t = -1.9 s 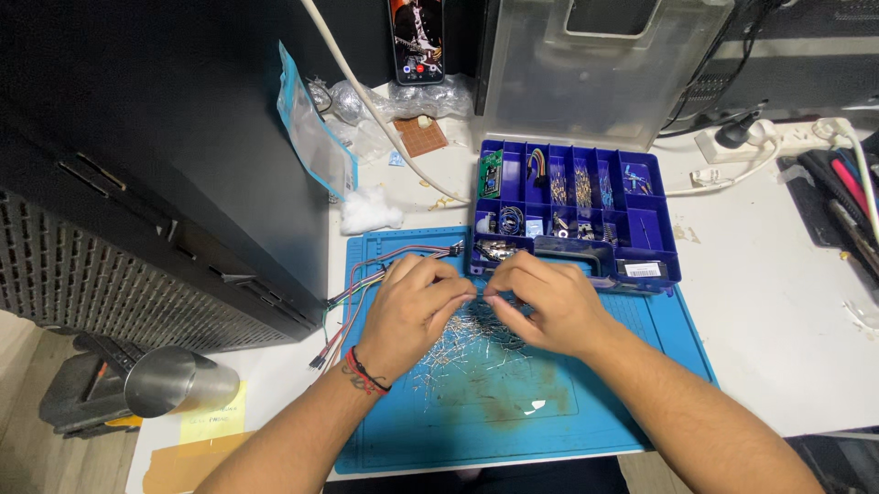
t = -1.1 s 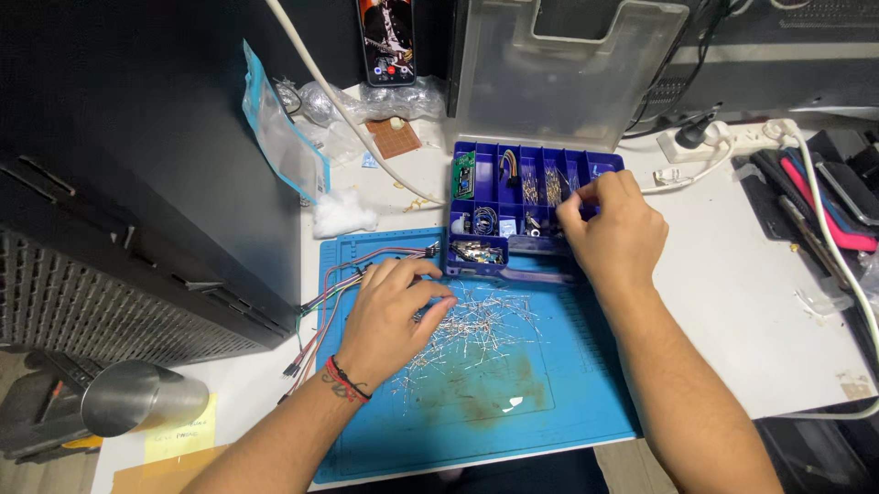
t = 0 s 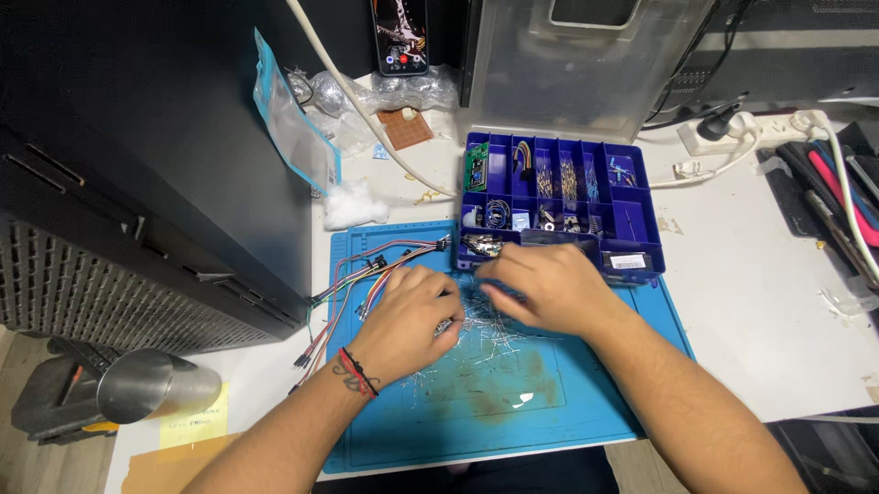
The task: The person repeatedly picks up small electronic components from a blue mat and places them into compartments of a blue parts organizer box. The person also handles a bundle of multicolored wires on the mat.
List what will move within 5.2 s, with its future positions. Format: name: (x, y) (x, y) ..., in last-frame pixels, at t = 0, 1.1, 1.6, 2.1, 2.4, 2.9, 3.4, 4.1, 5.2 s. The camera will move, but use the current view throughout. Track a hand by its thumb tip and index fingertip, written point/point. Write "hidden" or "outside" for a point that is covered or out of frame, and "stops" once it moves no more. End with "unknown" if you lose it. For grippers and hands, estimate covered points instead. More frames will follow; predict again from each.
small blue resistor: hidden (470, 295) (468, 288) (467, 293) (472, 290) (468, 297) (468, 293) (504, 254) (599, 174)
left hand: (459, 325)/(449, 325) (460, 296)/(461, 293) (460, 294)/(460, 291) (458, 291)/(455, 296) (456, 290)/(454, 292) (461, 295)/(459, 297) (460, 294)/(461, 290) (456, 285)/(452, 263) (440, 316)/(450, 304)
right hand: (484, 283)/(485, 277) (478, 294)/(480, 293) (479, 283)/(481, 283) (480, 284)/(482, 289) (483, 281)/(483, 282) (480, 289)/(480, 295) (477, 285)/(477, 290) (510, 250)/(511, 253) (604, 168)/(619, 163)

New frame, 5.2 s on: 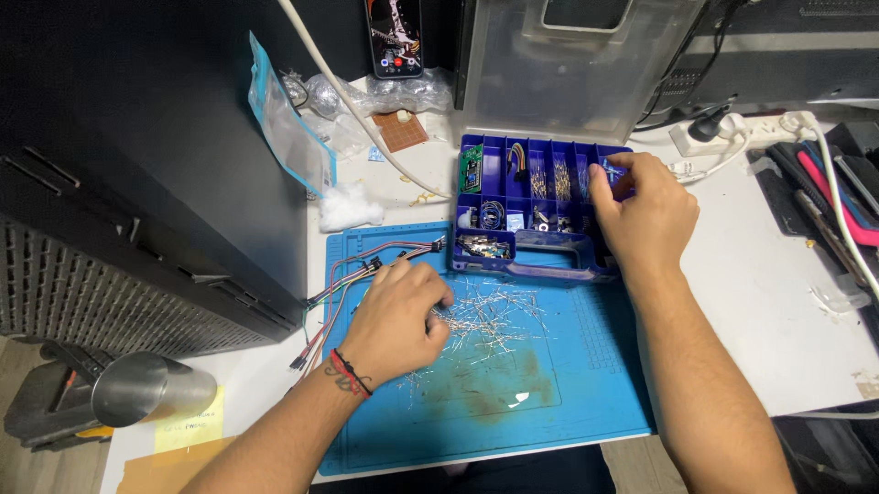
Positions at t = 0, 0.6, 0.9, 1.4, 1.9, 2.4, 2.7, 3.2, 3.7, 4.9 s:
left hand: (436, 317)/(445, 305) (454, 337)/(453, 316) (456, 335)/(448, 322) (461, 326)/(460, 302) (459, 305)/(461, 277) (456, 295)/(459, 288) (458, 301)/(460, 274) (456, 293)/(455, 295) (455, 293)/(453, 296) (456, 296)/(461, 300)
right hand: (596, 169)/(610, 163) (507, 269)/(508, 271) (498, 326)/(502, 314) (490, 312)/(493, 306) (475, 304)/(484, 304) (479, 292)/(483, 292) (486, 290)/(484, 290) (471, 310)/(471, 296) (470, 295)/(467, 289) (473, 294)/(471, 295)

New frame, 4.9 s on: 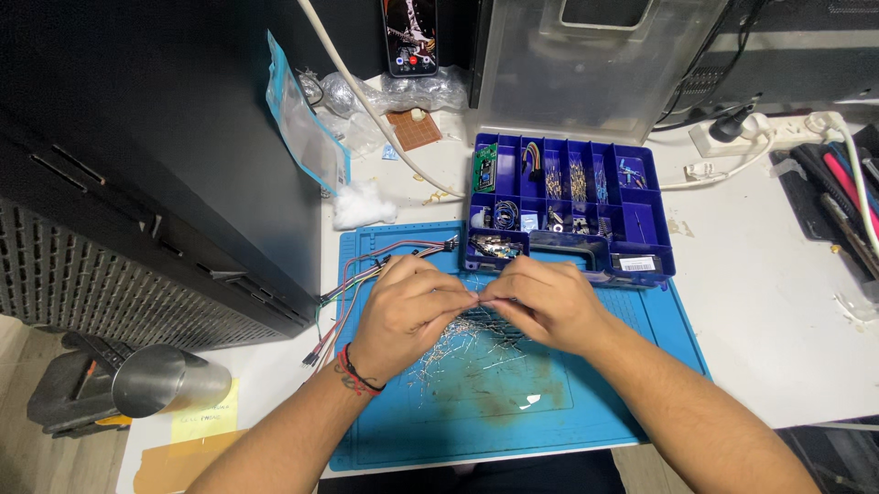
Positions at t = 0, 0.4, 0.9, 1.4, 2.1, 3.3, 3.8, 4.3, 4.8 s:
small blue resistor: (479, 298) (479, 299) (480, 297) (555, 206) hidden hidden hidden hidden hidden
left hand: (470, 296)/(474, 300) (472, 298)/(474, 293) (471, 296)/(477, 297) (460, 284)/(465, 284) (468, 299)/(466, 291) (461, 317)/(453, 318) (465, 308)/(466, 299) (467, 311)/(466, 310) (478, 326)/(474, 290)
right hand: (487, 294)/(484, 295) (489, 293)/(484, 293) (487, 295)/(485, 294) (561, 209)/(560, 202) (619, 165)/(620, 147) (482, 327)/(483, 310) (483, 307)/(484, 302) (490, 316)/(490, 303) (531, 324)/(530, 290)

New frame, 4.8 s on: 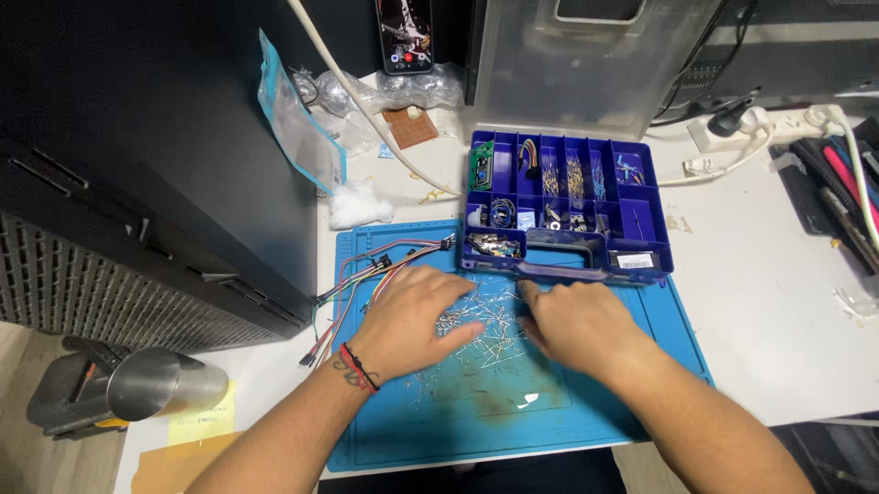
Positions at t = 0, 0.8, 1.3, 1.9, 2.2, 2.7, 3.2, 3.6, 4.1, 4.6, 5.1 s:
small thin-leaded component: hidden hidden hidden hidden hidden (480, 311) (491, 290) (542, 241) (641, 211) (635, 221) (635, 221)
left hand: (475, 324)/(472, 289) (481, 334)/(470, 288) (445, 293)/(449, 289) (455, 298)/(459, 291) (456, 300)/(460, 293) (474, 310)/(472, 303) (461, 289)/(464, 287) (447, 270)/(451, 269) (460, 282)/(463, 279) (469, 293)/(465, 293) (473, 299)/(469, 299)
right hand: (529, 322)/(529, 288) (535, 315)/(529, 288) (536, 293)/(518, 278) (532, 309)/(523, 286) (520, 319)/(525, 295) (490, 317)/(501, 304) (498, 294)/(506, 290) (554, 239)/(563, 236) (649, 210)/(665, 215) (558, 318)/(556, 297) (545, 322)/(559, 320)

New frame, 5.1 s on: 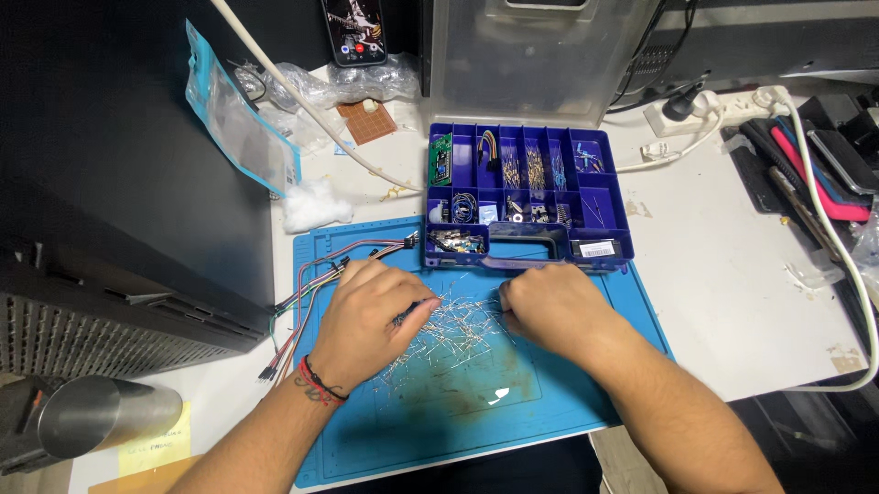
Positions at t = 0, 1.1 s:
left hand: (435, 300)/(431, 300) (426, 308)/(433, 277)
right hand: (512, 316)/(526, 313) (469, 291)/(457, 269)

